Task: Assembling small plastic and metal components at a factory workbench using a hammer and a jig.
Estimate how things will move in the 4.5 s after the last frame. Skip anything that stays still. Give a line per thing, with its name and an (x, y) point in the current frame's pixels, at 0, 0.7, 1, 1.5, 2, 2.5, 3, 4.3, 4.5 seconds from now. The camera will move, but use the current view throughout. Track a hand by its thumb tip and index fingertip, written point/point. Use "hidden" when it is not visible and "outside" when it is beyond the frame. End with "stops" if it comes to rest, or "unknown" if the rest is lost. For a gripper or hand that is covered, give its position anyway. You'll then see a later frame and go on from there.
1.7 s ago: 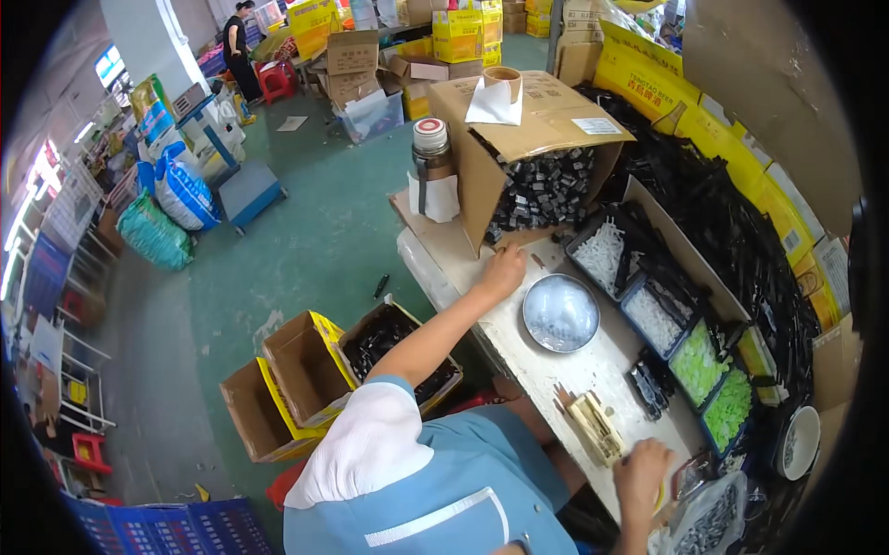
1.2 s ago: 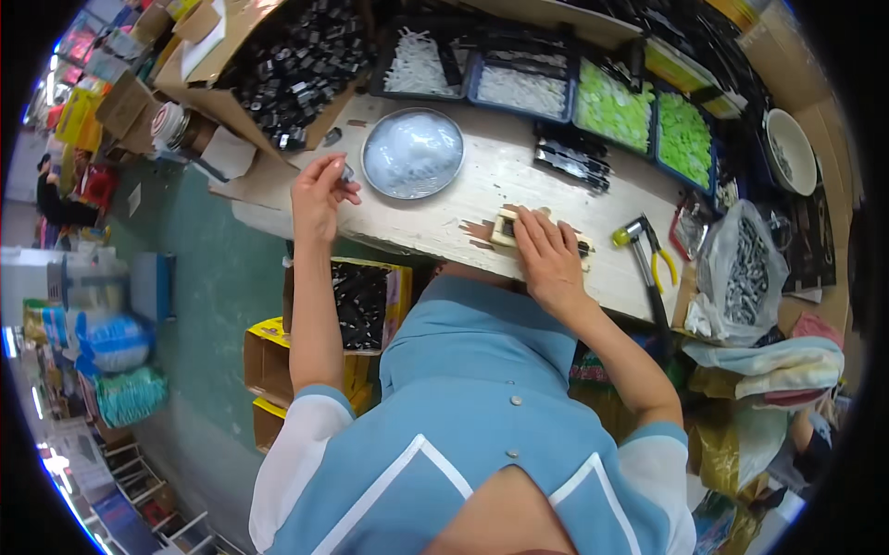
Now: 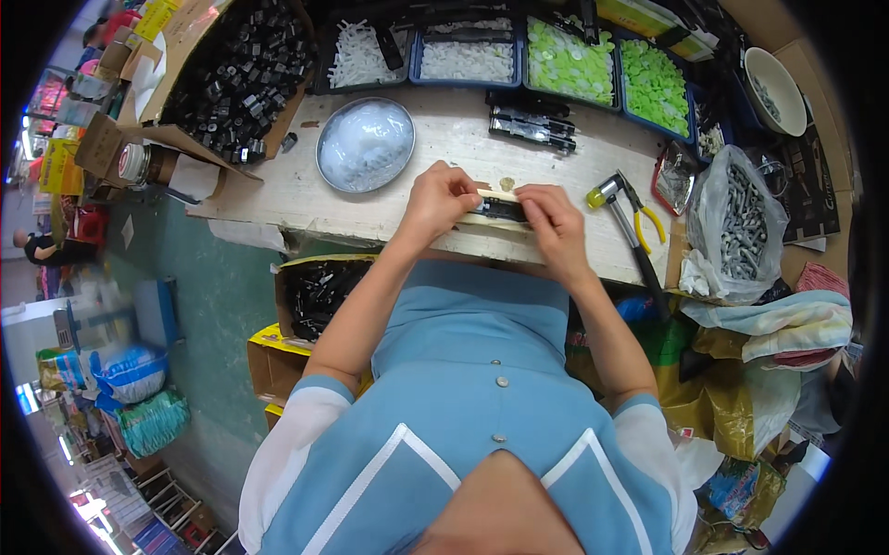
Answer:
long black plastic housing base: (506, 210) (524, 221) stops
left hand: (479, 199)/(474, 192) (451, 60)/(446, 56) (448, 53)/(445, 48) (501, 109)/(500, 106) (537, 207)/(540, 203) (536, 215)/(538, 203) (531, 219)/(531, 200) (525, 205)/(531, 188) (522, 200)/(532, 187)
right hand: (533, 203)/(527, 197) (673, 179)/(674, 171) (677, 178)/(679, 173) (689, 172)/(687, 168) (554, 185)/(551, 182) (549, 196)/(547, 194) (547, 200)/(545, 199) (551, 197)/(550, 197) (542, 193)/(542, 192)

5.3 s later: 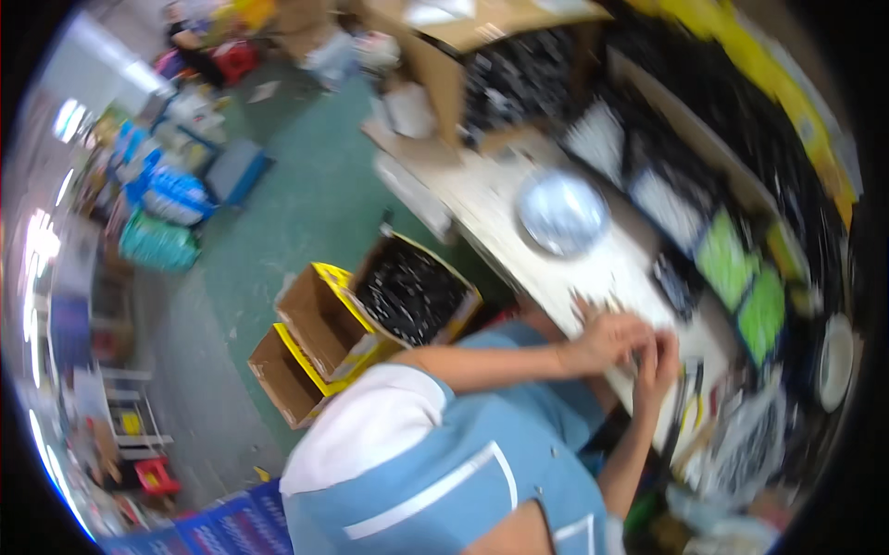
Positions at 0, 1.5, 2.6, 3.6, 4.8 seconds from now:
small white plastic gear: hidden hidden (668, 311) (636, 333) (618, 323)
thin metal pin: hidden (694, 364) (685, 333) (639, 331) hidden
left hand: (643, 336)/(650, 335) (619, 309)/(623, 296) (665, 309)/(671, 304) (626, 335)/(634, 330) (607, 327)/(619, 317)
right hand: (650, 337)/(648, 338) (683, 344)/(687, 342) (692, 335)/(689, 331) (645, 323)/(640, 328) (631, 337)/(633, 330)

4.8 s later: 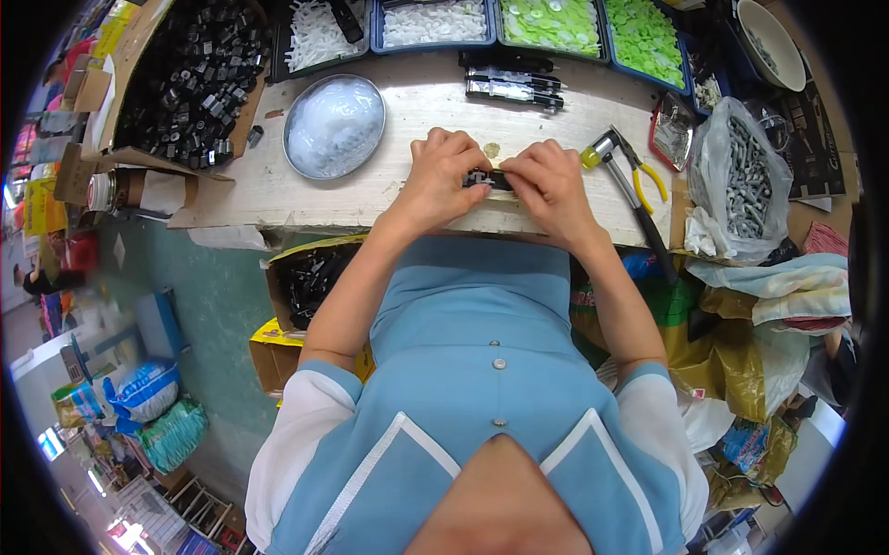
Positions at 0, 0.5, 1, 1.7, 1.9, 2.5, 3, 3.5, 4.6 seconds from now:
small pale plastic gear: hidden hidden hidden (611, 36) (574, 68) (486, 127) (477, 163) (479, 159) (495, 178)
left hand: (481, 190)/(485, 172) (614, 72)/(610, 61) (611, 51)/(611, 42) (625, 33)/(624, 29) (582, 59)/(584, 54) (482, 124)/(487, 115) (467, 166)/(468, 153) (465, 162)/(469, 153) (486, 189)/(484, 182)
right hand: (514, 181)/(508, 174) (666, 141)/(666, 136) (659, 138)/(659, 134) (673, 118)/(672, 116) (682, 56)/(682, 56) (634, 20)/(632, 20) (505, 132)/(498, 137) (490, 149)/(481, 150) (509, 184)/(509, 182)

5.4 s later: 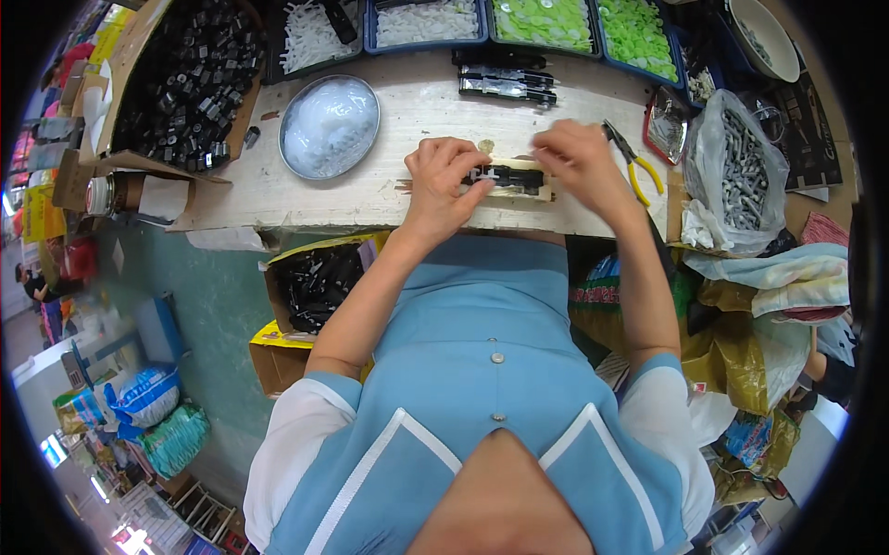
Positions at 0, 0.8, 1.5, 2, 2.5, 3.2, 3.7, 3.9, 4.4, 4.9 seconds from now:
white plastic rod: hidden hidden hidden (286, 38) (331, 138) (360, 130) (438, 139) (440, 141) (456, 163) (487, 164)
small gray cylinder: hidden hidden hidden hidden hidden hidden (468, 146) (471, 144) (469, 163) (491, 174)
left hand: (484, 184)/(484, 171) (376, 88)/(374, 80) (312, 41)/(306, 41) (292, 33)/(288, 27) (332, 145)/(329, 136) (349, 134)/(348, 125) (420, 143)/(422, 130) (424, 145)/(427, 134) (443, 149)/(449, 146) (463, 158)/(471, 156)
right hand: (543, 154)/(544, 149) (727, 168)/(735, 161) (737, 172)/(741, 169) (730, 167)/(736, 157) (732, 153)/(737, 145) (645, 141)/(644, 128) (487, 160)/(486, 149) (488, 158)/(488, 147) (489, 170)/(481, 152) (512, 174)/(510, 162)

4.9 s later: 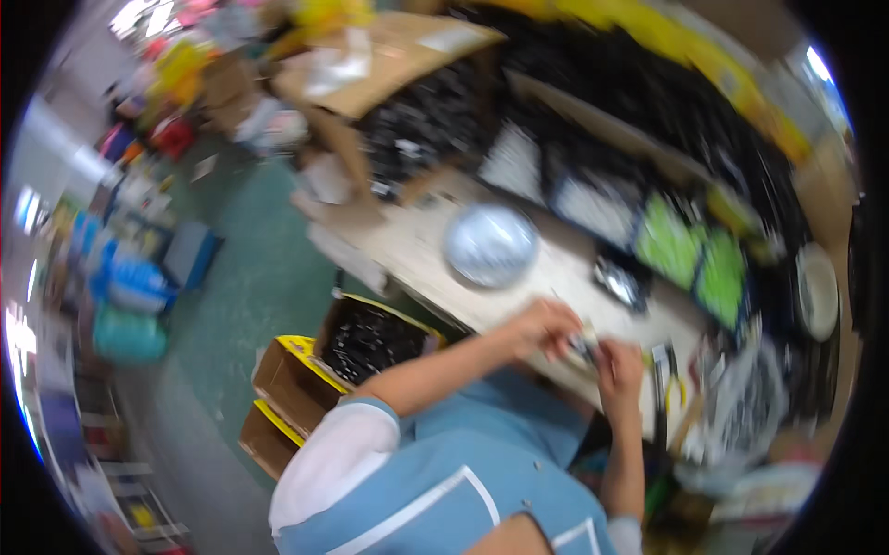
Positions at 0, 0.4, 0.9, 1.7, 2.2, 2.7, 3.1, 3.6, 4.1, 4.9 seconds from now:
long black plastic cover: hidden hidden hidden hidden hidden hidden (700, 203) (705, 243) (614, 343) (586, 348)
white plastic rod: (588, 339) (598, 347) (610, 355) (588, 348) (583, 350) hidden hidden hidden hidden hidden
small gray cylinder: (593, 348) (595, 356) (622, 364) (605, 357) (600, 358) (599, 362) (599, 362) (599, 362) hidden hidden
left hand: (575, 327)/(579, 327) (578, 325)/(584, 329) (569, 342)/(578, 329) (577, 353)/(586, 335) (576, 353)/(580, 349) (572, 354)/(576, 352) (573, 355)/(578, 354) (573, 358)/(576, 350) (582, 348)/(601, 330) (549, 334)/(575, 336)
right hand: (598, 353)/(602, 345) (611, 358)/(610, 350) (624, 368)/(621, 365) (610, 365)/(609, 364) (608, 365)/(607, 364) (603, 361)/(610, 360) (685, 251)/(689, 254) (708, 243)/(705, 245) (618, 357)/(622, 336) (662, 380)/(661, 376)

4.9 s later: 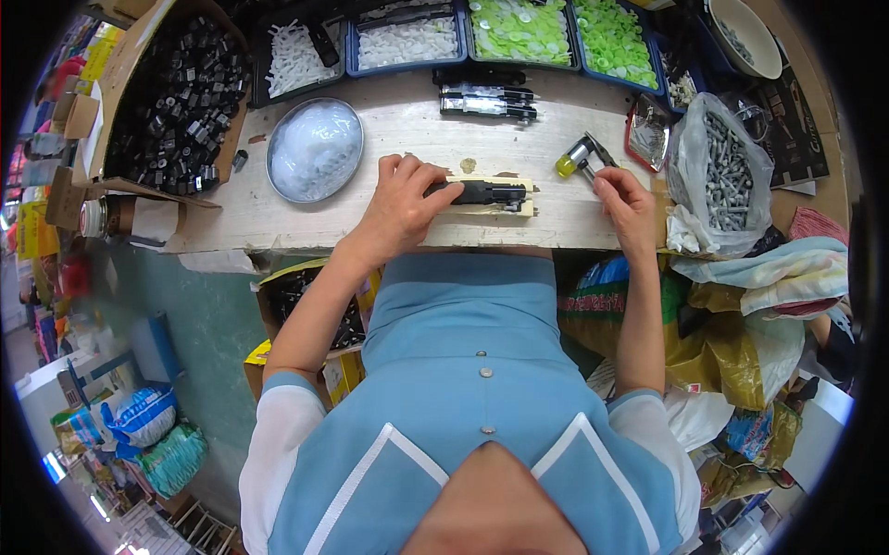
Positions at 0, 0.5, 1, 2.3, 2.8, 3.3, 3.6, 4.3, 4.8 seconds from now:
hammer with yellow tip and black handle: (608, 198) (607, 196) (578, 215) (534, 203) (532, 180) (516, 189) (603, 200) hidden hidden
long black plastic cover: (479, 191) (478, 192) (481, 191) (469, 190) (470, 191) (454, 190) (480, 192) hidden hidden
left hand: (429, 201)/(456, 186) (432, 206)/(462, 189) (423, 206)/(472, 192) (437, 198)/(448, 178) (467, 237)/(481, 214) (480, 243)/(489, 222) (452, 202)/(468, 187) (424, 134)/(424, 129) (248, 183)/(236, 172)
right hand: (599, 183)/(596, 178) (603, 181)/(605, 175) (568, 207)/(567, 190) (511, 192)/(514, 187) (489, 164)/(498, 162) (469, 175)/(475, 168) (575, 168)/(576, 156) (446, 26)/(429, 20) outside

